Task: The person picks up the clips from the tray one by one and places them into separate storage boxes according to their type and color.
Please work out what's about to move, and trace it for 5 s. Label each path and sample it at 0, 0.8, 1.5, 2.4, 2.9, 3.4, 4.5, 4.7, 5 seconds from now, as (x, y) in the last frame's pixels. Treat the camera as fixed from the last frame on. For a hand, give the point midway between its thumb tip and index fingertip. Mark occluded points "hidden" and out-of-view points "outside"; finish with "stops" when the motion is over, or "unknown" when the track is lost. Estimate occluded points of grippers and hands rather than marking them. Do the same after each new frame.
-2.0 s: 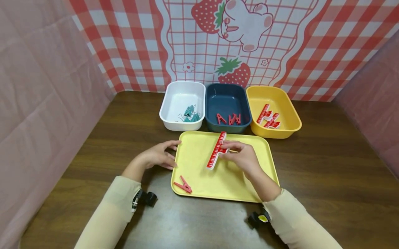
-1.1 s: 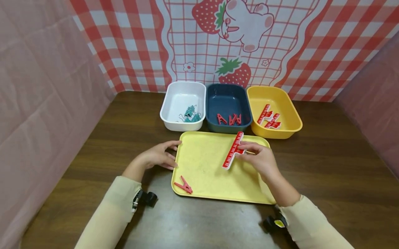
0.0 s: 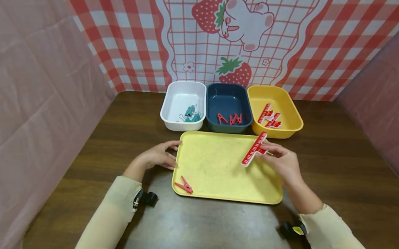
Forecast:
long red and white bag clip: (255, 149) (266, 140) (268, 138) (268, 135) (268, 132) (269, 129) (271, 124) (272, 123) (272, 121)
right hand: (261, 149) (269, 142) (273, 140) (274, 135) (272, 132) (274, 130) (277, 124) (277, 123) (277, 121)

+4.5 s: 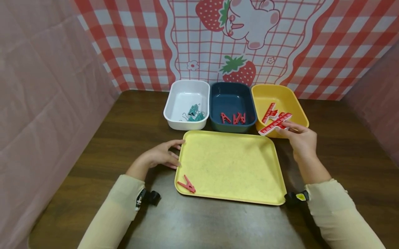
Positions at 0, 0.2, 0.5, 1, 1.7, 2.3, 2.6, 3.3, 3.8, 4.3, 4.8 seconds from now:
long red and white bag clip: (276, 124) (276, 123) (277, 121) (279, 117) (281, 113) (273, 118) stops
right hand: (281, 124) (282, 123) (282, 121) (283, 117) (284, 112) (287, 110) (290, 109) (293, 112) (291, 116) (284, 122) (279, 127)

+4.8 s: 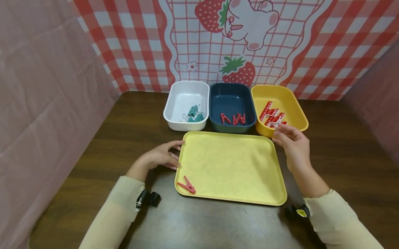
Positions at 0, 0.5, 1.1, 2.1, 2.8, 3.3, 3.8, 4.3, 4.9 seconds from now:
right hand: (278, 128) (271, 137) (260, 144) (235, 150) (215, 154) (203, 161) (191, 176) (188, 188) (191, 182)

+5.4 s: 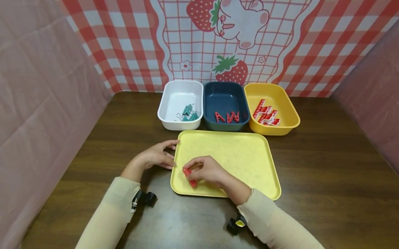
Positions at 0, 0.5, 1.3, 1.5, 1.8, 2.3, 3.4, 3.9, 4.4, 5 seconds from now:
red clothespin: (190, 177) (195, 168) (204, 156) (205, 154) (208, 150) (211, 145) (219, 127) (221, 119) (223, 111) (228, 108)
right hand: (189, 173) (195, 164) (205, 152) (207, 149) (209, 145) (213, 139) (223, 123) (225, 114) (226, 106) (232, 103)

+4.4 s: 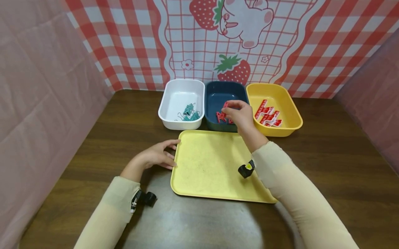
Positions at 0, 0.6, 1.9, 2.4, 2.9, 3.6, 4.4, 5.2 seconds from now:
right hand: (228, 106) (234, 103) (239, 100) (239, 101) (238, 107) (239, 118) (248, 125) unknown

